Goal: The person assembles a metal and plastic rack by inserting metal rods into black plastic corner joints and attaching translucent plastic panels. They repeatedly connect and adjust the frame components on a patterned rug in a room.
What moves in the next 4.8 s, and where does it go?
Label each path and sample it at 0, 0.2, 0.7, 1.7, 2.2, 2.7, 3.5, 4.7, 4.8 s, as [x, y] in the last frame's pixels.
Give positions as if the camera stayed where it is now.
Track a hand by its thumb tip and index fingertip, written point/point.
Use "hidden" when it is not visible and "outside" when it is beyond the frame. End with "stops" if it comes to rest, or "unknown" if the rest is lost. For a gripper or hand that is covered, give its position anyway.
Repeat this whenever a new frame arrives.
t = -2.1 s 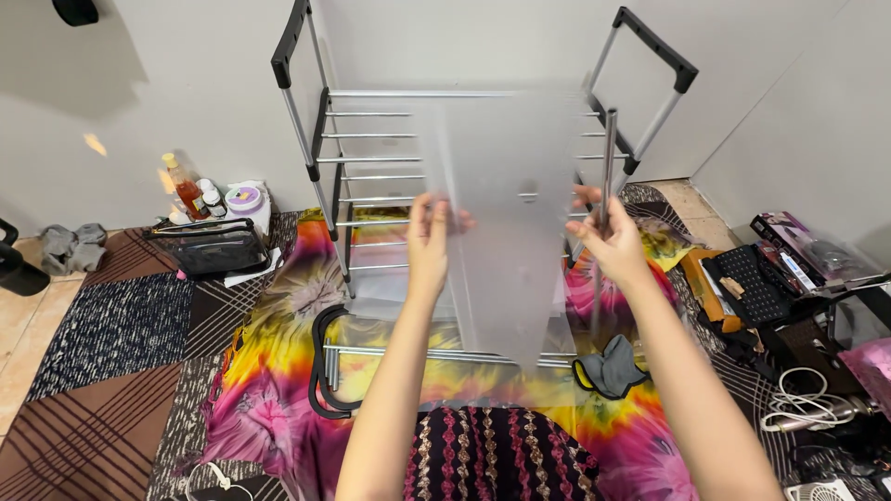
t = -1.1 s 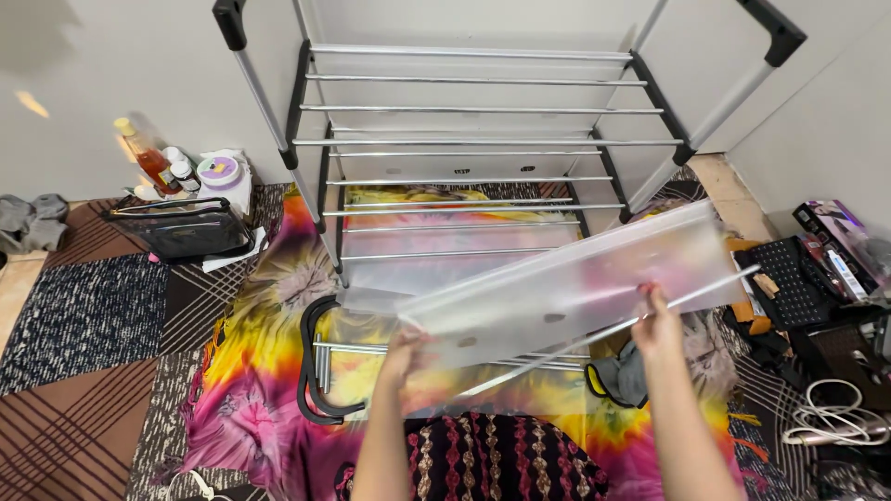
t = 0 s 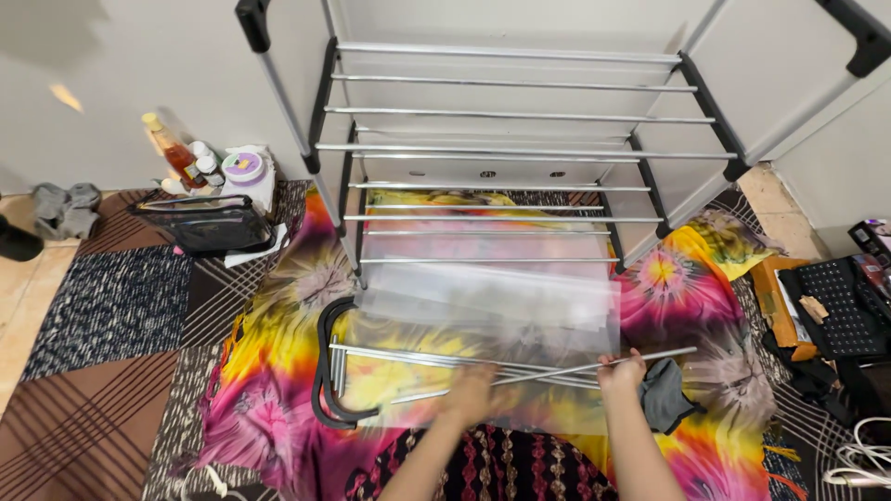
silver metal rod: [543, 374] [527, 361] [461, 361] [471, 343] hidden hidden hidden hidden hidden
metal and plastic shoe rack: [501, 167] [501, 167] [501, 167] [501, 167] [501, 167] [501, 167] [502, 229] [503, 238] [491, 238]
black plastic connector bar: [855, 21] [855, 21] [855, 21] [855, 21] [855, 21] [855, 21] outside outside outside
left hand: [495, 382]/[488, 362] [478, 377]/[489, 357] [418, 367]/[438, 350] [430, 354]/[435, 324] [461, 301]/[464, 265] [488, 292]/[491, 257] [505, 294]/[522, 261] [556, 259]/[540, 211] [568, 264]/[542, 213]
right hand: [639, 342]/[634, 340] [614, 350]/[607, 350] [566, 395]/[581, 364] [567, 369]/[563, 334] [635, 280]/[638, 244] [567, 240]/[567, 195] outside outside/[887, 234] [883, 234]/[874, 229]

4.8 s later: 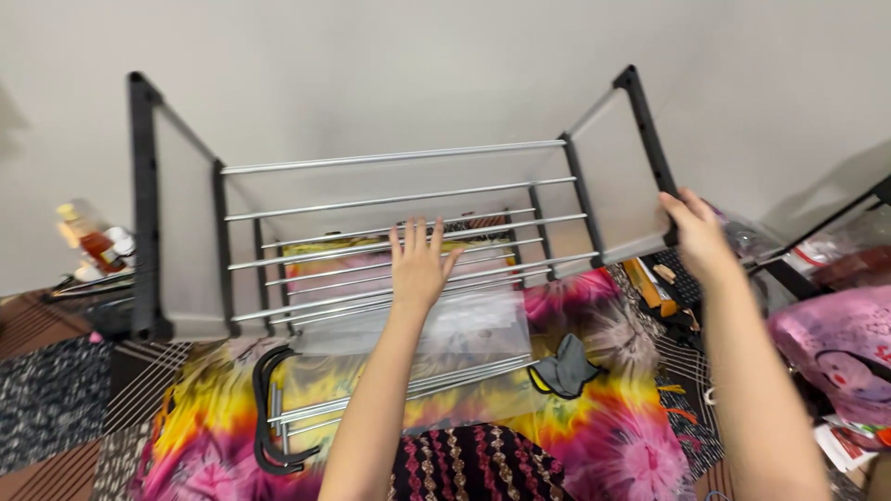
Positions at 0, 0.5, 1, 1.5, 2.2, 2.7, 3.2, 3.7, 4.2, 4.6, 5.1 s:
metal and plastic shoe rack: [404, 246] [436, 220] [408, 218] [403, 215] [403, 230] [405, 218] [412, 235] [418, 241] [427, 238] [431, 241] [433, 247]
black plastic connector bar: [657, 150] [686, 138] [637, 164] [613, 168] [631, 219] [630, 206] [641, 205] [652, 213] [665, 219] [669, 225] [675, 233]
left hand: [465, 255]/[438, 219] [448, 258]/[437, 212] [393, 242]/[398, 203] [420, 271]/[403, 211] [581, 181]/[577, 154] [580, 134]/[588, 141] [574, 120]/[582, 137] [582, 135]/[588, 154] [587, 140]/[590, 160] [603, 126]/[608, 156] [635, 120]/[635, 164]
right hand: [663, 194]/[662, 192] [686, 191]/[681, 187] [611, 230]/[613, 211] [597, 244]/[597, 223] [614, 126]/[633, 110] [611, 106]/[627, 111] [608, 111]/[621, 116] [623, 128]/[633, 136] [623, 149]/[637, 151] [632, 147]/[649, 155] [632, 152]/[652, 176]

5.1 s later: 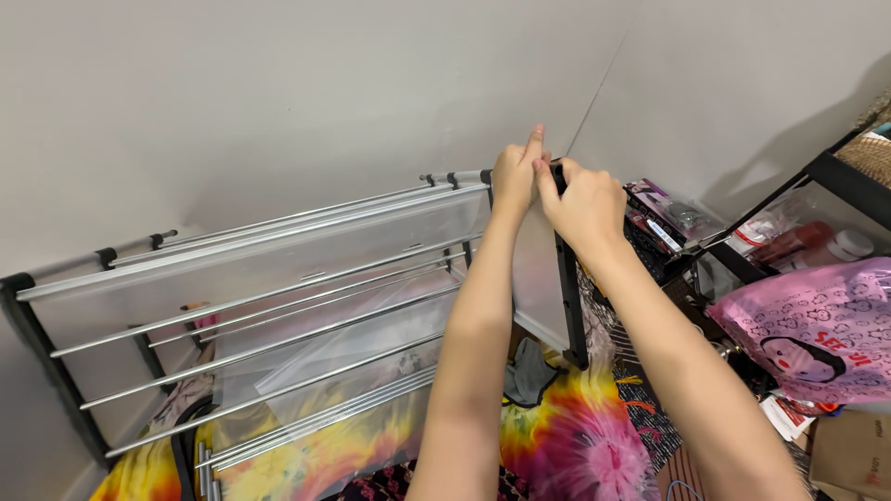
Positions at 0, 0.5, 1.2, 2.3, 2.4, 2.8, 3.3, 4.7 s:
metal and plastic shoe rack: [299, 313] [303, 315] [317, 306] [296, 246] [294, 252] [293, 266] [301, 234] [299, 232]
black plastic connector bar: [567, 267] [572, 261] [566, 221] [510, 130] [516, 138] [525, 158] [496, 118] [493, 113]
left hand: [538, 128]/[546, 172] [539, 122]/[544, 160] [534, 101]/[537, 152] [517, 253]/[478, 180] [517, 259]/[481, 188] [525, 271]/[490, 201] [500, 272]/[480, 196] [503, 265]/[478, 194]
right hand: [535, 165]/[561, 186] [560, 150]/[565, 167] [553, 276]/[566, 245] [521, 165]/[520, 176] [529, 173]/[529, 177] [529, 228]/[544, 228] [495, 179]/[512, 199] [494, 169]/[508, 189]

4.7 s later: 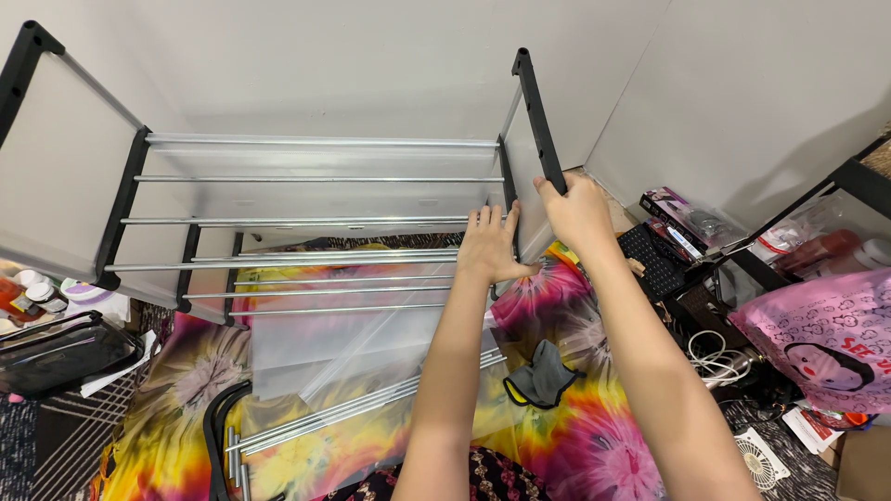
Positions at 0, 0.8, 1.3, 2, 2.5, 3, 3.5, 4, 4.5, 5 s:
black plastic connector bar: [539, 121] [550, 138] [484, 162] [492, 311] [625, 215] [557, 133] [561, 124] [431, 250] [628, 214] [648, 171]
right hand: [537, 179]/[549, 199] [548, 212]/[575, 231] [544, 227]/[565, 220] [524, 209]/[536, 234] [605, 233]/[586, 201] [579, 151]/[557, 125] [551, 171]/[558, 185] [526, 236]/[501, 217] [676, 227]/[609, 225] [612, 196]/[590, 181]

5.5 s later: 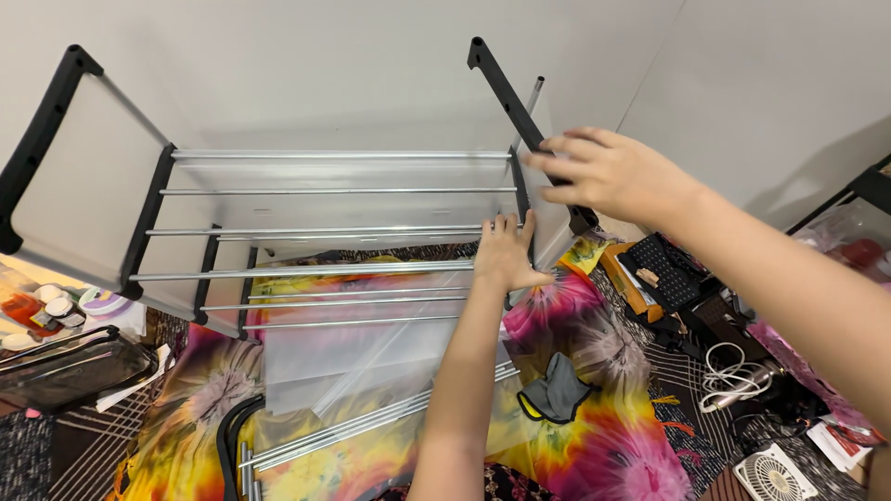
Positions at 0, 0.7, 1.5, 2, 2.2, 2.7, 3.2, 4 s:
black plastic connector bar: [530, 134] [462, 219] [548, 266] [397, 389] [381, 411] [347, 427] [353, 428] [341, 436]
left hand: [552, 285]/[528, 210] [546, 270]/[529, 222] [450, 280]/[449, 237] [358, 394]/[360, 391] [331, 415]/[337, 415] [292, 456]/[281, 452] [312, 428]/[303, 417] [424, 329]/[413, 296]
right hand: [574, 184]/[536, 180] [494, 229]/[504, 204] [567, 274]/[548, 281] [440, 391]/[431, 378] [432, 410]/[426, 393] [410, 412]/[405, 391] [461, 377]/[452, 347] [494, 287]/[498, 242]

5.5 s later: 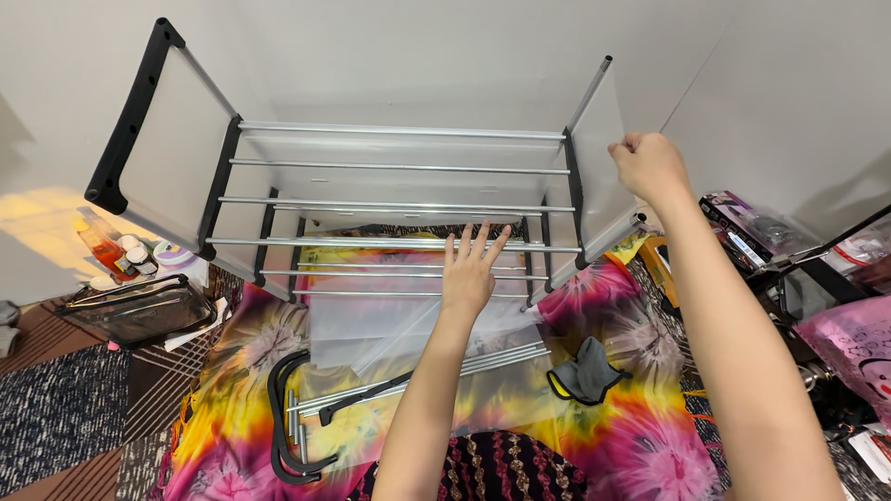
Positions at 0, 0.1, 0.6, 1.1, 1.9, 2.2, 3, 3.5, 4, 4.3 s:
square translucent side panel: [601, 167] [599, 165] [597, 168] [601, 165] [596, 179] [594, 178] [598, 178] [601, 182] [608, 184] [601, 178]
left hand: [485, 274]/[509, 226] [487, 274]/[509, 225] [489, 278]/[507, 224] [521, 263]/[508, 236] [561, 231]/[555, 210] [564, 237]/[560, 217] [579, 244]/[585, 209] [581, 247]/[589, 215] [586, 251]/[596, 213] [577, 245]/[581, 203]
right hand: [612, 148]/[617, 155] [608, 147]/[613, 153] [614, 136]/[618, 160] [604, 193]/[588, 201] [584, 190]/[570, 203] [586, 187]/[572, 202] [601, 122]/[618, 135] [604, 85]/[606, 96] [624, 92]/[617, 124] [611, 227]/[601, 222]

